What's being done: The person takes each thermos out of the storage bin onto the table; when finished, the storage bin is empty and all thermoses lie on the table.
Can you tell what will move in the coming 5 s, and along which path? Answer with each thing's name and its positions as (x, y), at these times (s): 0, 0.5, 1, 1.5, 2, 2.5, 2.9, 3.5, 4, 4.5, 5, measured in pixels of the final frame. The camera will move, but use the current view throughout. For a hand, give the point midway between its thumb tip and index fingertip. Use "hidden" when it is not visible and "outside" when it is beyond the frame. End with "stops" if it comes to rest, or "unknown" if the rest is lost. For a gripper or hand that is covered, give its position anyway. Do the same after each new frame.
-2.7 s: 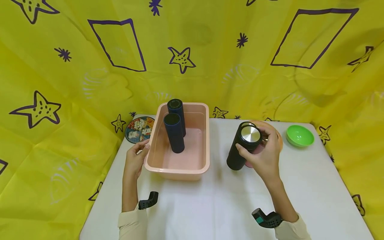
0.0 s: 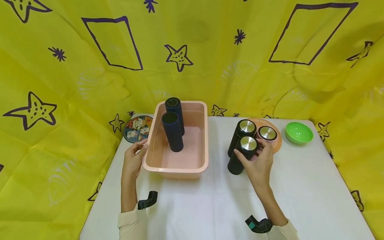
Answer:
right hand: (251, 147) (249, 147) (249, 146) (249, 145) (249, 145) (251, 142) (254, 133) (230, 121) (203, 118) (187, 116) (179, 118)

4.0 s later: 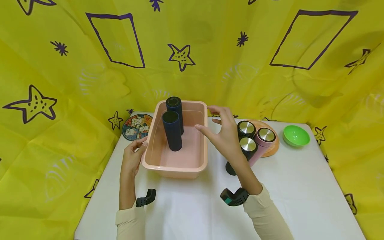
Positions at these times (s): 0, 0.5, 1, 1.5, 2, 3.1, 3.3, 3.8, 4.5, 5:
right hand: (205, 117) (188, 115) (180, 118) (178, 119) (175, 120) (174, 121) stops

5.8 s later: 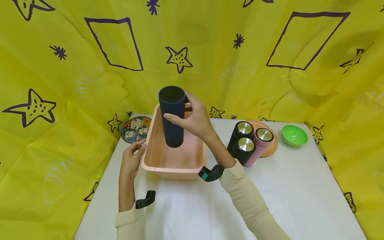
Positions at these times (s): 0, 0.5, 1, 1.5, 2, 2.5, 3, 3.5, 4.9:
navy thermos with plain black top: (173, 117) (184, 115) (199, 122) (222, 138) (240, 155) (262, 167) (270, 164) (265, 161) (259, 160)
right hand: (173, 105) (185, 101) (199, 111) (220, 132) (242, 153) (265, 164) (276, 162) (272, 158) (267, 157)

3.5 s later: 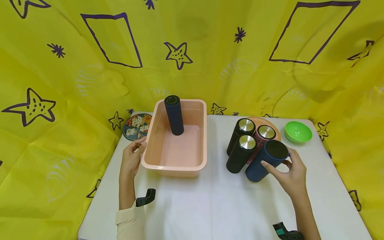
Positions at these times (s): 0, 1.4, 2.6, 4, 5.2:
navy thermos with plain black top: (266, 161) (260, 159) stops
right hand: (274, 156) (269, 155) (273, 155) (292, 131) (236, 104)

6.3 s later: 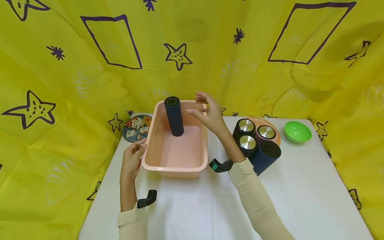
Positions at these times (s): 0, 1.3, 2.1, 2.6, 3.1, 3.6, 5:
navy thermos with printed black top: (174, 117) (175, 116) (174, 116) (175, 116) (174, 117) (171, 109) (199, 85)
right hand: (194, 103) (178, 106) (175, 107) (176, 108) (175, 107) (172, 100) (201, 71)

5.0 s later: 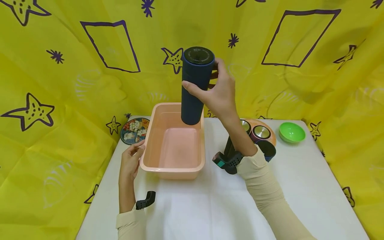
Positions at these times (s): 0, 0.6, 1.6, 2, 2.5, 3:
navy thermos with printed black top: (196, 86) (213, 107) (247, 157) (245, 167) (242, 170) (242, 170)
right hand: (197, 73) (217, 97) (252, 154) (251, 164) (247, 167) (247, 168)

